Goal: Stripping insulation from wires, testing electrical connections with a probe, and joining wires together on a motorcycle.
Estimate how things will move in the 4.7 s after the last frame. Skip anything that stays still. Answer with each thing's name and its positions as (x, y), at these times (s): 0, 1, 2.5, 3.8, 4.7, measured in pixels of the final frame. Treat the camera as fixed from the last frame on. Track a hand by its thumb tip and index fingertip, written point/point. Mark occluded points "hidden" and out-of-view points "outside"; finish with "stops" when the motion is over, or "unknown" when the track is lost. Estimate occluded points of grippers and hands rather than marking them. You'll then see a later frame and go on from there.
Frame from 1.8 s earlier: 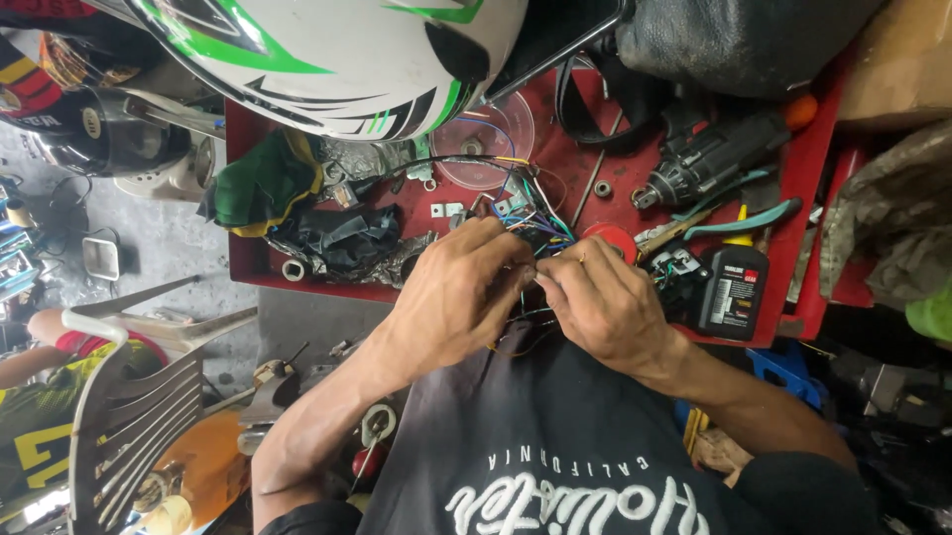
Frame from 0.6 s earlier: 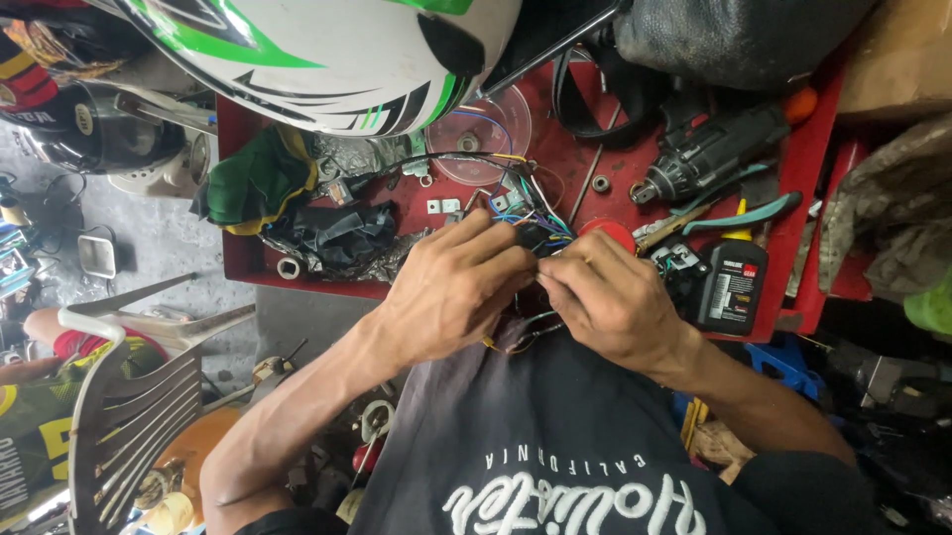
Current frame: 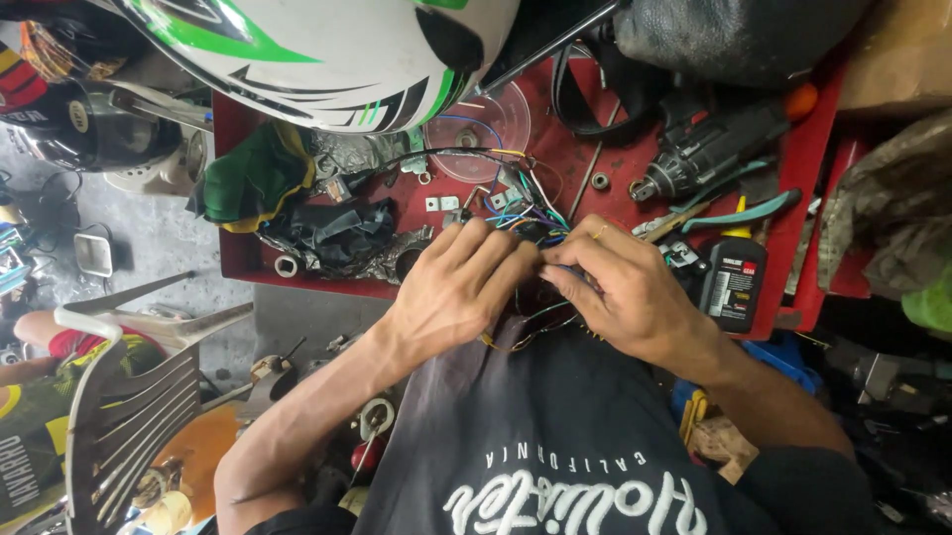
left hand: (521, 269)/(528, 256) (529, 261)/(529, 259) (505, 269)/(504, 237) (499, 243)/(510, 231) (531, 286)/(541, 255)
right hand: (540, 264)/(553, 266) (548, 268)/(554, 269) (604, 237)/(638, 222) (574, 228)/(565, 204) (585, 259)/(571, 217)

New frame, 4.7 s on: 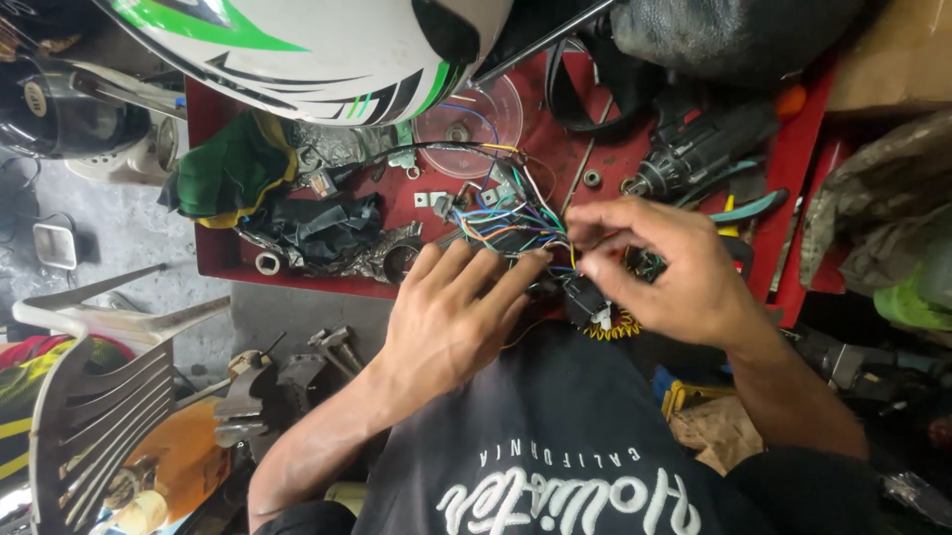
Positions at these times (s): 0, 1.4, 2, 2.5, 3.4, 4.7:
multicolored wiring harness with black module: (518, 244) (519, 245) (512, 234) (522, 225) (516, 234) (526, 235)
left hand: (528, 286)/(539, 254) (525, 280)/(524, 264) (517, 281)/(523, 257) (512, 233)/(515, 231) (512, 248)/(509, 246) (523, 251)/(516, 252)
right hand: (584, 259)/(571, 216) (592, 285)/(591, 257) (564, 247)/(549, 241) (553, 245)/(549, 222) (528, 249)/(523, 245) (533, 249)/(530, 250)

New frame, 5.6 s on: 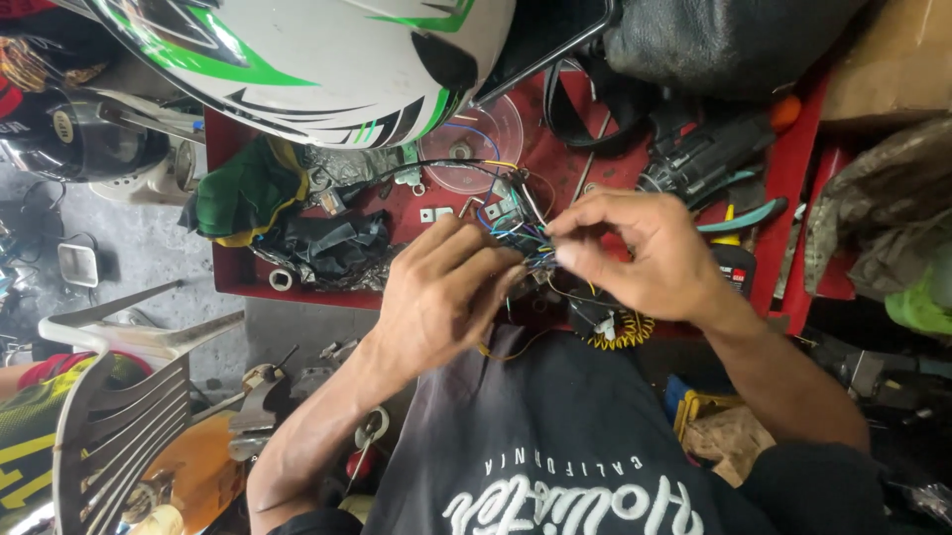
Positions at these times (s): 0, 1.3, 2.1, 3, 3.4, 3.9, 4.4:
left hand: (518, 269)/(517, 264) (512, 229)/(520, 229) (525, 243)/(519, 234) (524, 233)/(518, 237) (514, 259)/(510, 241) (532, 241)/(503, 253) (536, 242)/(540, 214)
right hand: (560, 249)/(549, 233) (537, 245)/(533, 231) (537, 245)/(535, 235) (539, 245)/(542, 236) (541, 243)/(541, 234) (542, 246)/(543, 239) (552, 236)/(549, 231)

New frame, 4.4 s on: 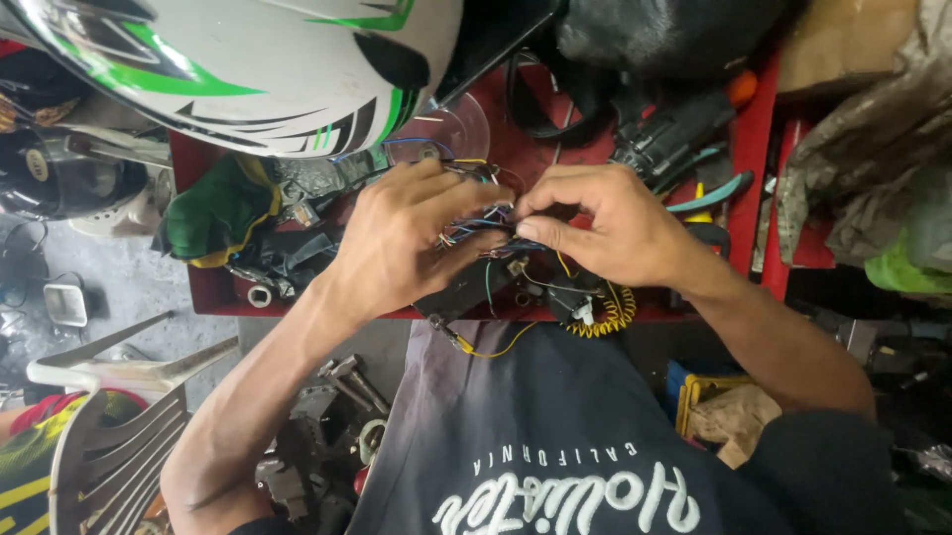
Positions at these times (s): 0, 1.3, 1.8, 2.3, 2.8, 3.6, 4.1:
multicolored wiring harness with black module: (500, 250) (476, 238) (475, 227) (467, 224) (465, 231) (475, 242) (477, 246)
left hand: (502, 232)/(503, 203) (443, 210)/(447, 190) (423, 188)/(434, 177) (416, 194)/(424, 178) (414, 222)/(417, 198) (430, 279)/(453, 259) (447, 274)/(460, 247)
right hand: (519, 225)/(516, 220) (563, 238)/(553, 253) (555, 270)/(542, 268) (574, 228)/(557, 250) (570, 257)/(557, 253) (561, 219)/(556, 210) (517, 262)/(512, 243)

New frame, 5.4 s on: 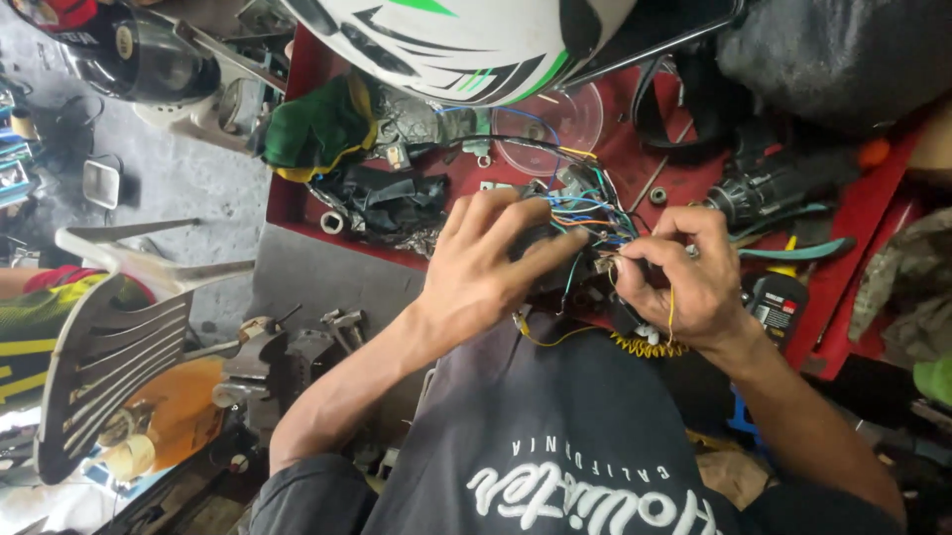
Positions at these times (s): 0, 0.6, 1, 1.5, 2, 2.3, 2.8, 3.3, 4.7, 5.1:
multicolored wiring harness with black module: (583, 227) (595, 228) (605, 233) (612, 232) (605, 230) (608, 222) (611, 228) (601, 232) stops
left hand: (547, 243)/(577, 240) (598, 251)/(597, 238) (604, 255)/(587, 249) (616, 265)/(610, 255) (616, 269)/(602, 257) (612, 266)/(600, 260) (607, 262)/(604, 253) (600, 263)/(600, 254) (593, 268)/(595, 255) (595, 270)/(595, 254)
right hand: (627, 256)/(631, 250) (626, 258)/(632, 257) (633, 265)/(625, 266) (631, 283)/(621, 272) (626, 259)/(625, 255) (636, 251)/(629, 243) (809, 280)/(811, 254) (765, 263)/(766, 241) (787, 272)/(788, 237) (793, 268)/(793, 246)

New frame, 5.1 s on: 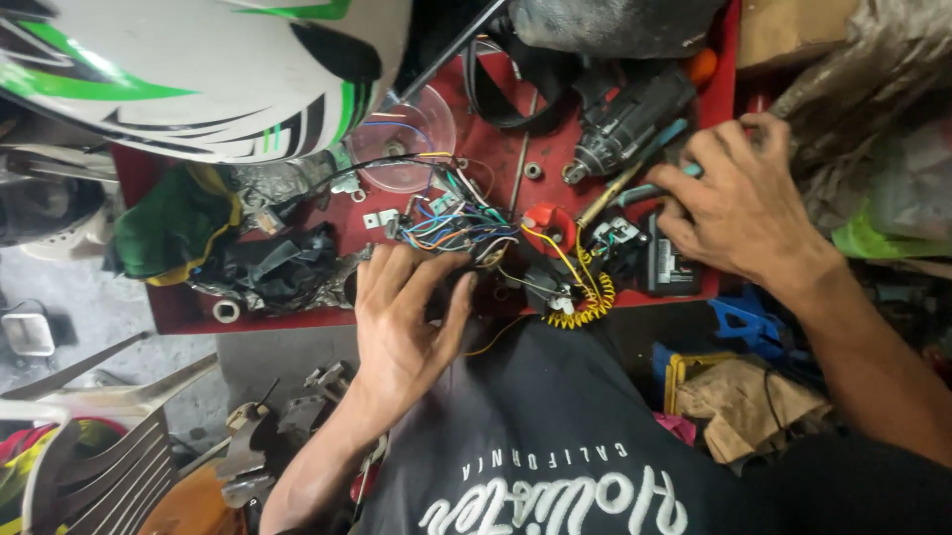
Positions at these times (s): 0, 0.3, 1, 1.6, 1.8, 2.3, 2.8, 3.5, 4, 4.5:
teal-handled cutting pliers: (657, 181) (667, 165) (778, 258) (538, 309) (523, 308) (525, 311) (528, 312) (674, 269) (702, 167) (753, 273)
right hand: (671, 196)/(663, 175) (689, 190)/(695, 164) (843, 289)/(792, 254) (564, 387)/(530, 352) (568, 383)/(519, 350) (565, 376)/(522, 356) (553, 380)/(526, 350) (736, 394)/(734, 348) (823, 267)/(751, 179) (866, 233)/(882, 232)

